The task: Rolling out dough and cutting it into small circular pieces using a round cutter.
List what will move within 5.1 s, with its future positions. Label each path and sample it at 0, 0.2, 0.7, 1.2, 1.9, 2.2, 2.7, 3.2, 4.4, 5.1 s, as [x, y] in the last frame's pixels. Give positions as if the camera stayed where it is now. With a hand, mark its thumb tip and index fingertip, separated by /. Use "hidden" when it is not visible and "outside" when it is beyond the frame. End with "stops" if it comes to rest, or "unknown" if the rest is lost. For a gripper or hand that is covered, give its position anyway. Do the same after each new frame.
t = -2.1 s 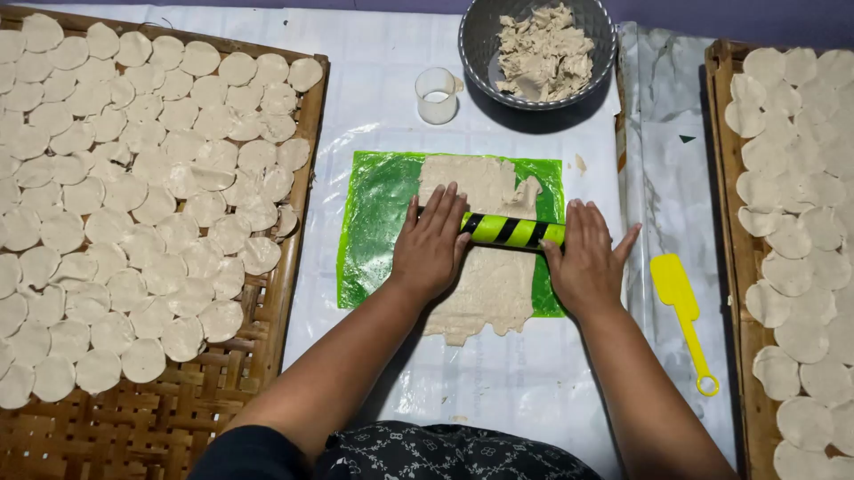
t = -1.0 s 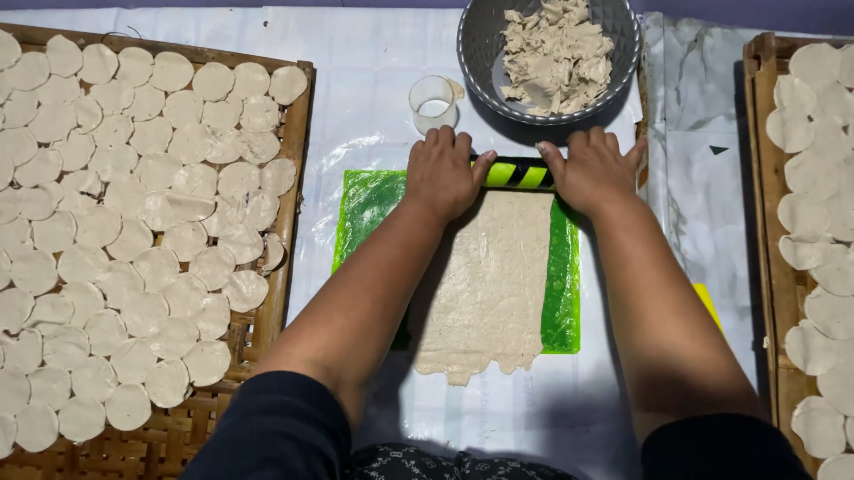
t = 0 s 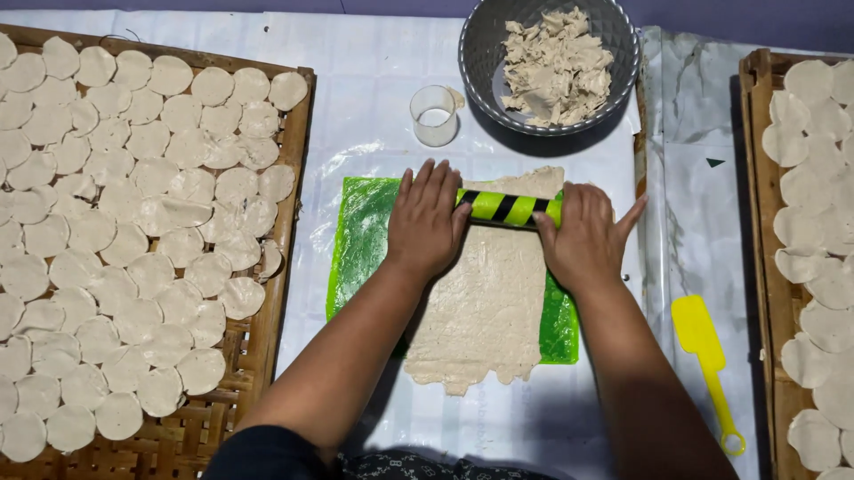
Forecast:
green and black striped rolling pin: [507, 209] [515, 183] [517, 170] [489, 287] [481, 356] [492, 384] [524, 261] stops
yellow plastic spatula: [709, 363] [709, 363] [709, 363] [709, 363] [709, 363] [709, 363] [710, 340] [554, 381] [606, 389] [451, 347]
ragged strip of dough: hidden hidden hidden hidden hidden hidden hidden [464, 402] [464, 402] [416, 321]
left hand: [467, 204]/[453, 171] [474, 154]/[453, 145] [454, 181]/[459, 141] [424, 303]/[418, 267] [446, 352]/[430, 299] [412, 393]/[429, 362] [445, 266]/[466, 239] [380, 346]/[369, 359] [369, 345]/[361, 362] [353, 352]/[353, 367]
right hand: [538, 216]/[572, 186] [552, 159]/[579, 154] [570, 202]/[587, 163] [544, 318]/[566, 278] [520, 352]/[542, 308] [602, 382]/[613, 348] [702, 359]/[715, 329] [533, 383]/[535, 370] [573, 376]/[599, 381] [461, 359]/[454, 320]

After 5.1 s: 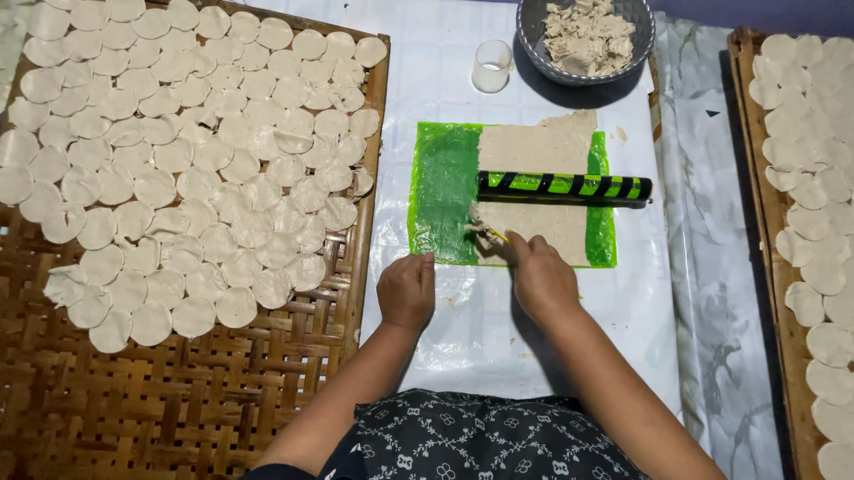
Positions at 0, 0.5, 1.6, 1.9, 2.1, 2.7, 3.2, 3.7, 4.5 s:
green and black striped rolling pin: [564, 187] [564, 187] [564, 187] [564, 187] [564, 187] [564, 187] [564, 187] [563, 192] [495, 235]
yellow plastic spatula: [512, 247] [580, 184] [644, 130] [585, 106] [580, 121] [507, 240] [710, 252] [722, 255] [722, 255]
small flap of dough: hidden [572, 120] [571, 125] [537, 98] [526, 112] [464, 224] [476, 225] [476, 225] hidden
left hand: [430, 255]/[425, 275] [434, 257]/[429, 277] [435, 254]/[429, 275] [434, 255]/[429, 274] [435, 255]/[429, 274] [436, 255]/[432, 270] [433, 258]/[428, 276] [430, 258]/[427, 277] [441, 227]/[440, 193]
right hand: [517, 264]/[509, 234] [586, 195]/[573, 186] [623, 131]/[638, 135] [567, 111]/[575, 118] [565, 119]/[567, 126] [511, 268]/[496, 235] [696, 261]/[708, 234] [635, 223]/[633, 183] [539, 259]/[535, 223]

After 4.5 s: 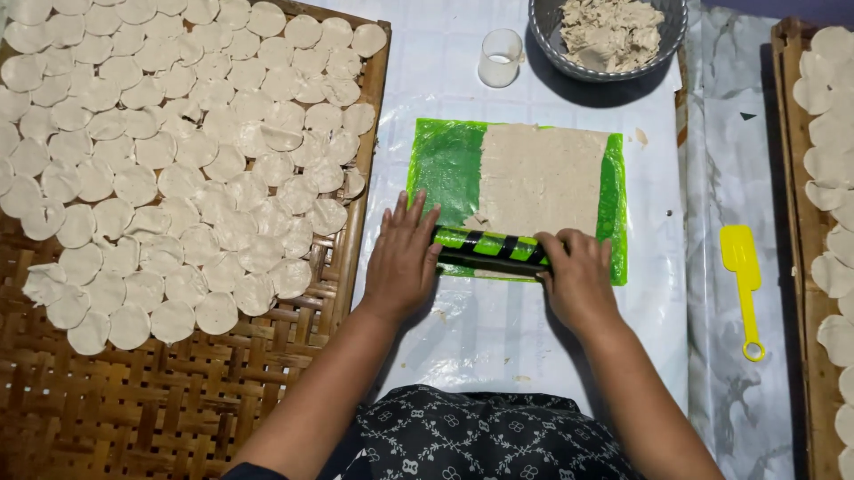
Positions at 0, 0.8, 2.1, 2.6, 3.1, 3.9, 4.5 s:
green and black striped rolling pin: [494, 248] [494, 212] [496, 158] [492, 219] [492, 238] [473, 311] [489, 241]
left hand: [433, 241]/[433, 205] [454, 157]/[441, 128] [451, 98]/[440, 73] [461, 165]/[434, 124] [448, 189]/[432, 155] [417, 313]/[424, 278] [456, 219]/[442, 182]
right hand: [541, 274]/[539, 236] [535, 166]/[546, 142] [521, 192]/[527, 157] [526, 186]/[535, 160] [530, 202]/[549, 174] [519, 334]/[523, 293] [521, 230]/[540, 193]

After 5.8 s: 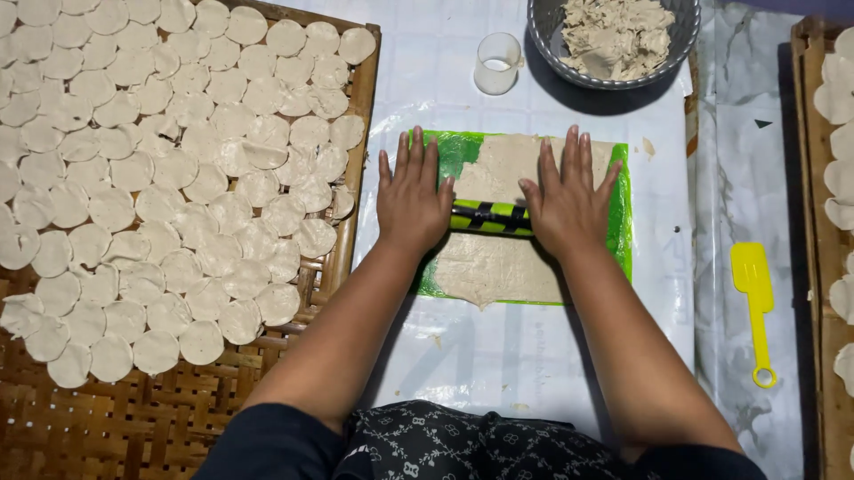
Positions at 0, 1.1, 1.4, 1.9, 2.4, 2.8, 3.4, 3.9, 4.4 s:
green and black striped rolling pin: [491, 219] [495, 191] [489, 170] [483, 273] [483, 260] [476, 314] [700, 210] [684, 197] [684, 197]
yellow plastic spatula: [755, 305] [755, 305] [755, 305] [755, 305] [755, 305] [755, 305] [755, 305] [766, 303] [778, 184]
left hand: [448, 180]/[428, 138] [436, 199]/[431, 165] [454, 181]/[436, 123] [436, 276]/[436, 235] [452, 220]/[437, 184] [445, 319]/[431, 264] [422, 275]/[402, 232] stops
right hand: [523, 181]/[546, 139] [517, 218]/[543, 180] [510, 178]/[551, 121] [530, 296]/[534, 254] [511, 234]/[529, 193] [533, 341]/[520, 298] [670, 260]/[715, 227] [745, 320]/[774, 294] [754, 186]/[765, 183]

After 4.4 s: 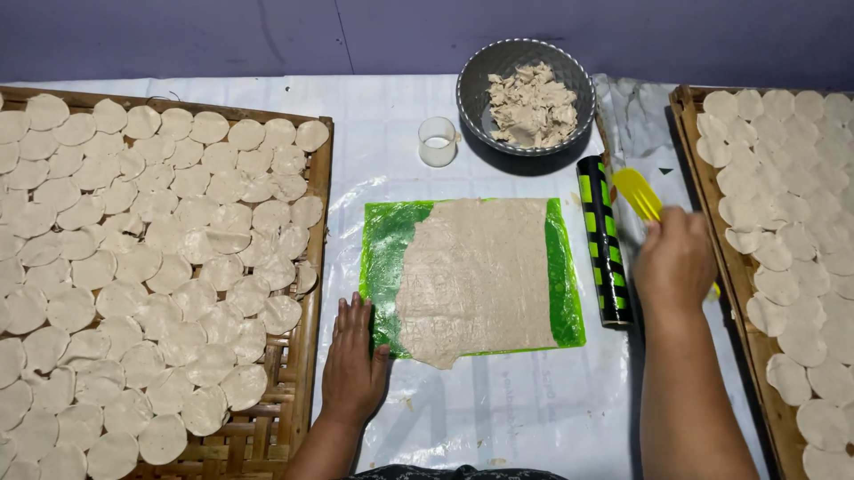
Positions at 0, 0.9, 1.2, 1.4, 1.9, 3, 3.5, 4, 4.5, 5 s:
yellow plastic spatula: [659, 225] [549, 121] [557, 136] [555, 117] [540, 122] [537, 143] [566, 121] [556, 169] [432, 275] [434, 307]
lump of dough: hidden hidden [519, 146] [517, 116] [513, 136] [506, 147] [533, 85] [515, 129] [392, 251] [405, 264]
right hand: [652, 225]/[660, 222] [550, 130]/[550, 127] [555, 142]/[567, 145] [546, 124]/[551, 133] [549, 144]/[553, 135] [541, 154]/[551, 143] [566, 111]/[565, 118] [560, 153]/[552, 162] [447, 300]/[427, 257] [456, 326]/[437, 293]

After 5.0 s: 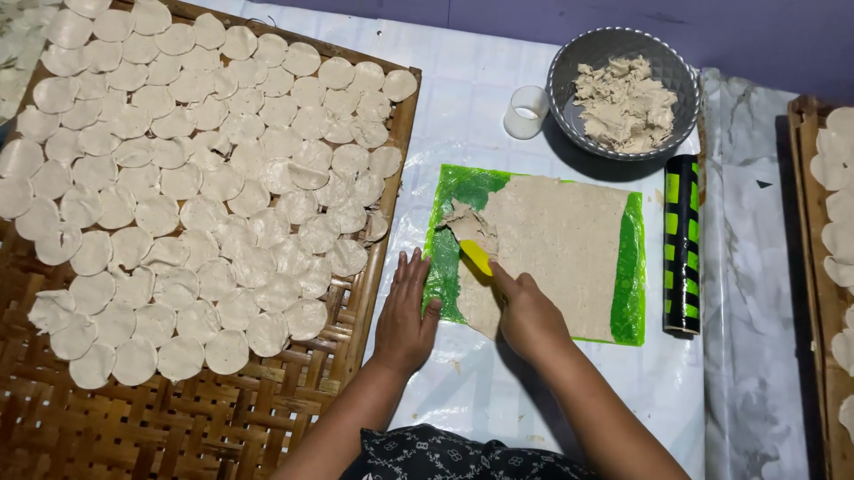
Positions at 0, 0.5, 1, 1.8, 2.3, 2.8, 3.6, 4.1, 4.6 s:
green and black striped rolling pin: [682, 245] [682, 245] [682, 245] [657, 237] [518, 256] [481, 243] [483, 220] [480, 255] [484, 241]
yellow plastic spatula: [492, 273] [524, 258] [747, 306] [748, 314] stops
left hand: [441, 296]/[426, 257] [436, 296]/[422, 258] [438, 295]/[425, 258] [408, 262]/[395, 235] [416, 223]/[411, 191] [448, 202]/[438, 169] [448, 166]/[434, 131] [438, 243]/[422, 206] [447, 217]/[430, 183]
right hand: [506, 298]/[491, 262] [529, 280]/[515, 245] [737, 319]/[750, 292] [637, 290]/[663, 279] [561, 298]/[574, 259] [512, 249]/[530, 217] [523, 191]/[531, 167] [511, 269]/[535, 231] [510, 239]/[541, 204]

